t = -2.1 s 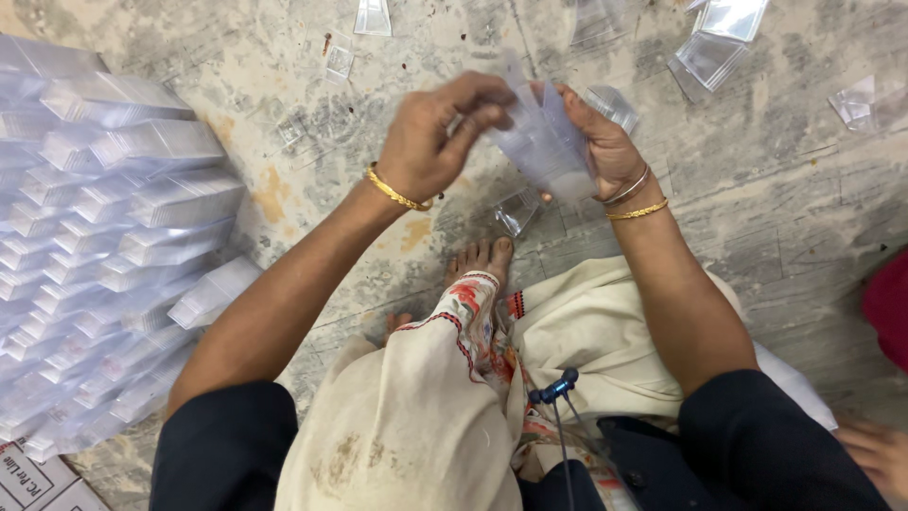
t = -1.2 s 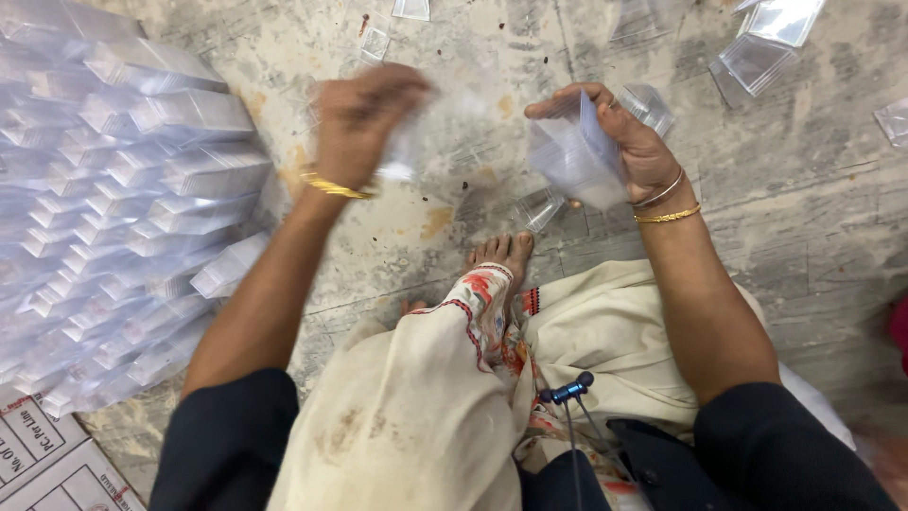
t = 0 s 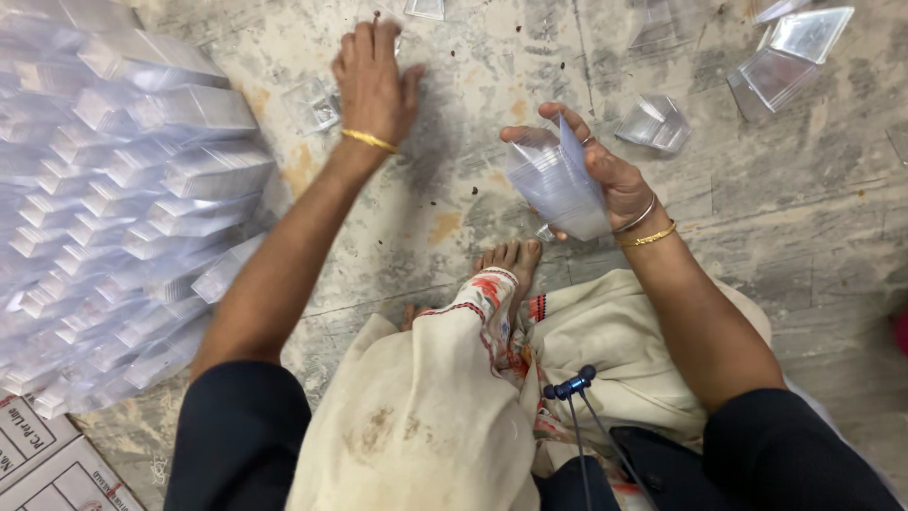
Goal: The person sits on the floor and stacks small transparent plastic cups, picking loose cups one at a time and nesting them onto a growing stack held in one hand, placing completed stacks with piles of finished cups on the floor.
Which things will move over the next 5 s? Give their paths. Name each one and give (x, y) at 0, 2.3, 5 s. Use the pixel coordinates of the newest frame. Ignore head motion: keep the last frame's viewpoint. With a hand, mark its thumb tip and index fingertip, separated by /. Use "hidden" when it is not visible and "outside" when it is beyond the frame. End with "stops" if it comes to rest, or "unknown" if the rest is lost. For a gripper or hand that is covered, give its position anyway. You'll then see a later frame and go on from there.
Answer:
stack of nested clear cups: (562, 182) (583, 130) (650, 117)
clear plastic cup: (424, 7) (526, 14) hidden
left hand: (416, 72)/(403, 38) outside/(498, 18) (566, 21)/(566, 22)
right hand: (596, 153)/(544, 105) (575, 147)/(607, 69) (652, 144)/(694, 61)

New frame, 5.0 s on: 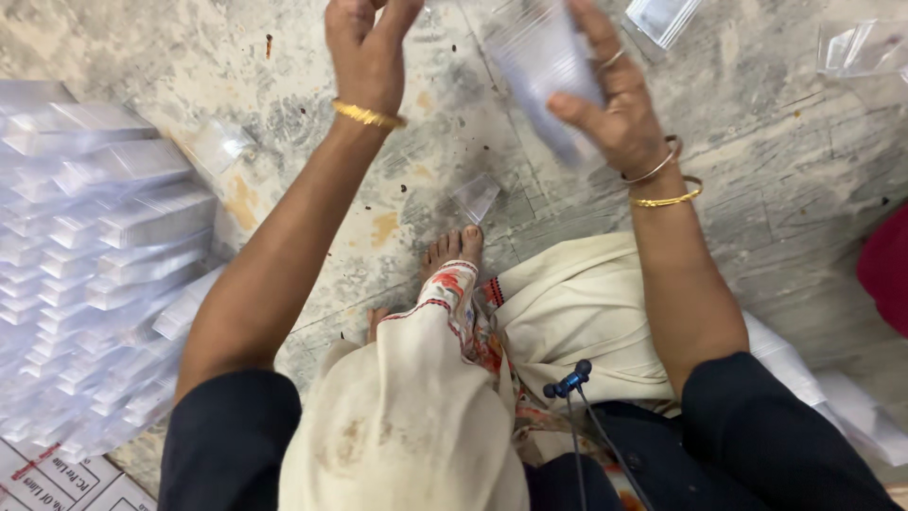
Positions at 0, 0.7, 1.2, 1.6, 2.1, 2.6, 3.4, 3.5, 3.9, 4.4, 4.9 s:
stack of nested clear cups: (548, 78) (488, 128) (483, 138) (484, 146) (505, 114) (487, 134) (475, 135) (475, 135) (489, 147) (517, 103) (474, 134)
left hand: outside/(446, 0) (444, 109)/(443, 78) (457, 136)/(435, 125) (446, 140)/(411, 84) (376, 94)/(369, 46) (446, 147)/(445, 133) (445, 143)/(425, 138) (439, 143)/(418, 137) (442, 153)/(397, 88) (340, 112)/(363, 69) (454, 159)/(448, 126)
right hand: (557, 105)/(576, 10) (500, 158)/(479, 79) (494, 157)/(479, 99) (493, 164)/(477, 107) (507, 137)/(495, 48) (487, 168)/(470, 104) (487, 149)/(493, 110) (489, 144)/(494, 104) (487, 151)/(487, 112) (527, 98)/(509, 44) (479, 165)/(473, 91)

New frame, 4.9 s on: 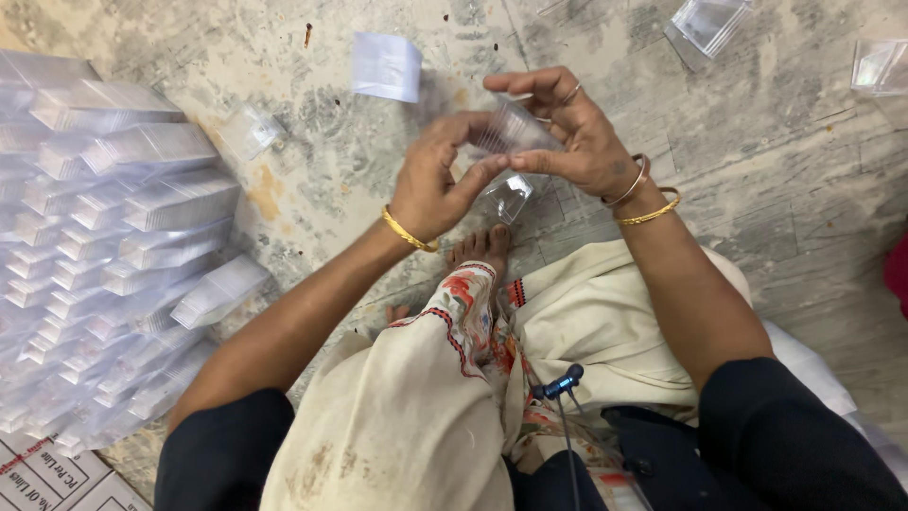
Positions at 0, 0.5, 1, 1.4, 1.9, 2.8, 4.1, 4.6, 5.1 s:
stack of nested clear cups: (514, 133) (529, 130) (530, 132) (533, 127) (553, 108) (553, 102) (690, 16) outside (649, 92)
short stack of clear cups: (386, 67) (386, 67) (375, 54) (335, 27) (368, 183) (235, 209) hidden hidden hidden
left hand: (492, 157)/(487, 124) (428, 120)/(432, 91) (386, 110)/(396, 75) (371, 66)/(380, 35) (385, 201)/(341, 167) (304, 208)/(289, 188) unknown
right hand: (517, 164)/(517, 90) (526, 147)/(524, 97) (528, 149)/(527, 98) (532, 142)/(533, 92) (553, 119)/(552, 63) (553, 108)/(553, 55) (670, 11)/outside outside (603, 107)/(687, 7)

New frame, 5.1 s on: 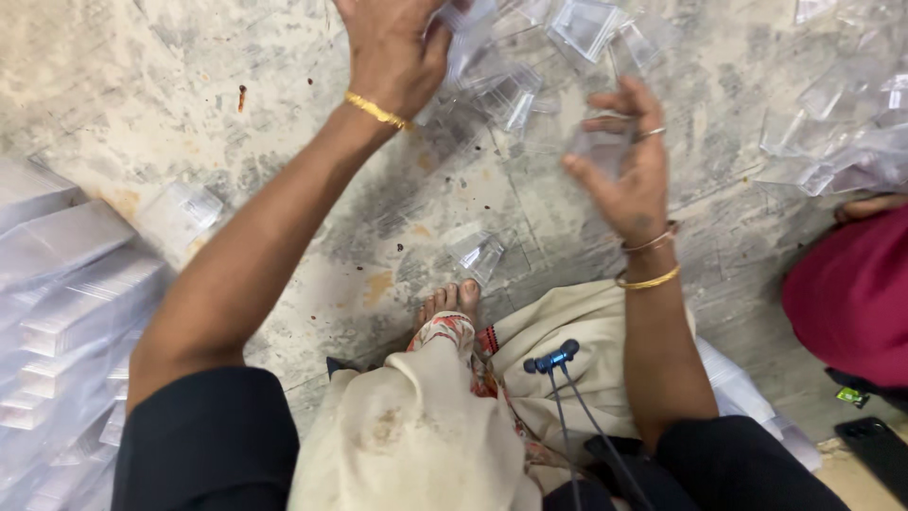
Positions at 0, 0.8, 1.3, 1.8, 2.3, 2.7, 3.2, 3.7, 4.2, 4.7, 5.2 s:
stack of nested clear cups: (602, 153) (530, 151) (541, 159) (540, 164) (532, 179) (535, 176) (523, 174) (538, 157) (506, 174) (523, 158) (505, 157)
clear plastic cup: hidden hidden (350, 69) (350, 69) (350, 69) (350, 69) (350, 69) (350, 69) (464, 120) hidden hidden
clear plastic cup: hidden hidden hidden hidden hidden (239, 155) (176, 197) (174, 212) stops
right hand: (559, 163)/(633, 79) (504, 176)/(530, 113) (549, 177)/(547, 87) (541, 185)/(532, 93) (550, 181)/(525, 113) (554, 184)/(533, 107) (538, 178)/(520, 114) (552, 157)/(539, 95) (496, 193)/(510, 97) (512, 175)/(523, 94) (504, 190)/(510, 108)

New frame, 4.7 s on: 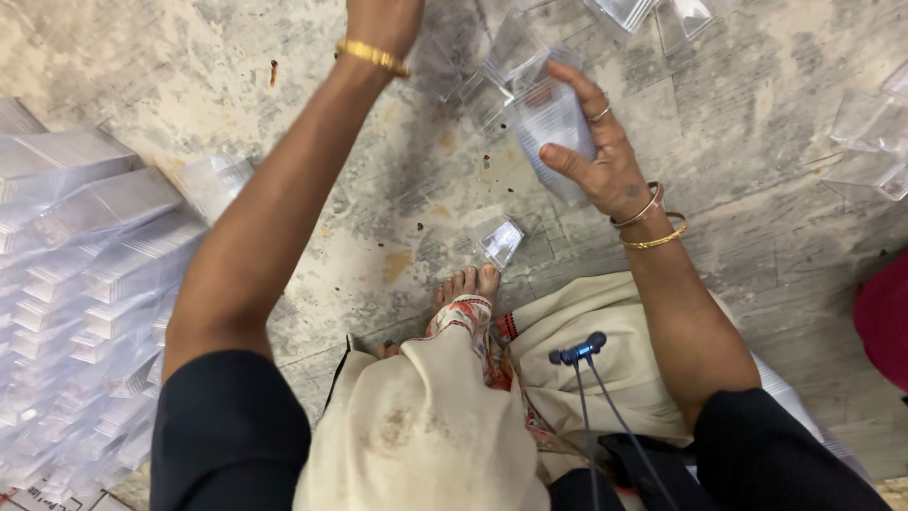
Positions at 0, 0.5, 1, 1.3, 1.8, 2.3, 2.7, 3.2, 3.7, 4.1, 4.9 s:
stack of nested clear cups: (553, 138) (536, 137) (533, 139) (536, 138) (531, 135) (556, 132) (549, 135) (592, 145) (614, 149) (595, 153) (523, 184)
clear plastic cup: hidden hidden hidden (186, 90) (201, 167) (217, 192) stops
clear plastic cup: (565, 65) (565, 65) (565, 65) (565, 65) (565, 65) (565, 65) (565, 65) (565, 65) (566, 66) (561, 42) (481, 152)
right hand: (541, 156)/(557, 69) (532, 172)/(543, 84) (530, 165)/(537, 79) (532, 165)/(538, 77) (525, 164)/(529, 72) (547, 148)/(560, 49) (543, 154)/(559, 66) (587, 164)/(625, 76) (609, 164)/(664, 80) (590, 174)/(632, 88) (536, 216)/(520, 128)

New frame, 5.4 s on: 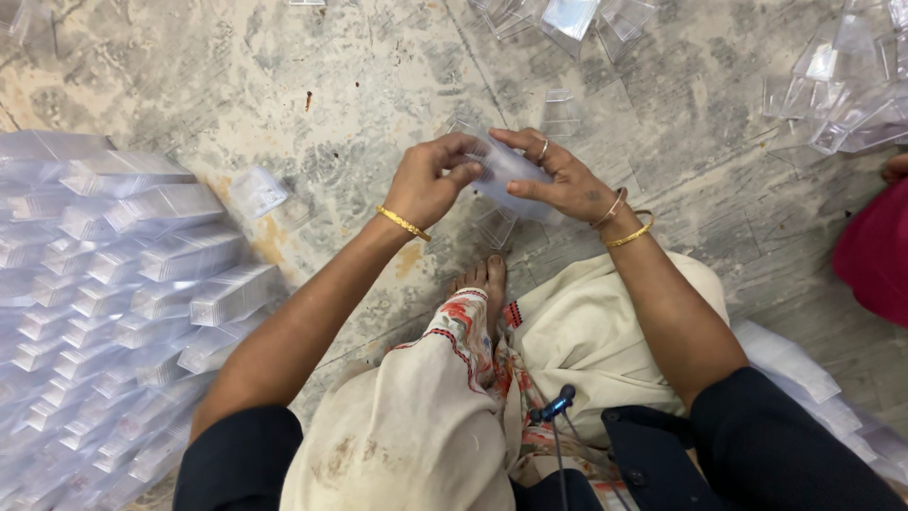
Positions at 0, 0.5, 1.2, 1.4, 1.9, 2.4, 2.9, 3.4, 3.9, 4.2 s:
short stack of clear cups: hidden hidden hidden hidden (387, 139) (374, 134) (374, 134) (374, 134) (374, 134) (358, 129)
left hand: (478, 171)/(482, 157) (461, 164)/(450, 124) (467, 177)/(456, 168) (480, 186)/(458, 142) (399, 148)/(391, 110) (472, 180)/(477, 164) (502, 199)/(490, 175) (477, 186)/(460, 179) (423, 162)/(400, 117) (373, 160)/(378, 111)
right hand: (511, 197)/(493, 140) (509, 195)/(490, 141) (508, 196)/(499, 157) (508, 197)/(502, 157) (514, 192)/(496, 132) (510, 201)/(499, 155) (512, 185)/(518, 148) (510, 189)/(517, 161) stops

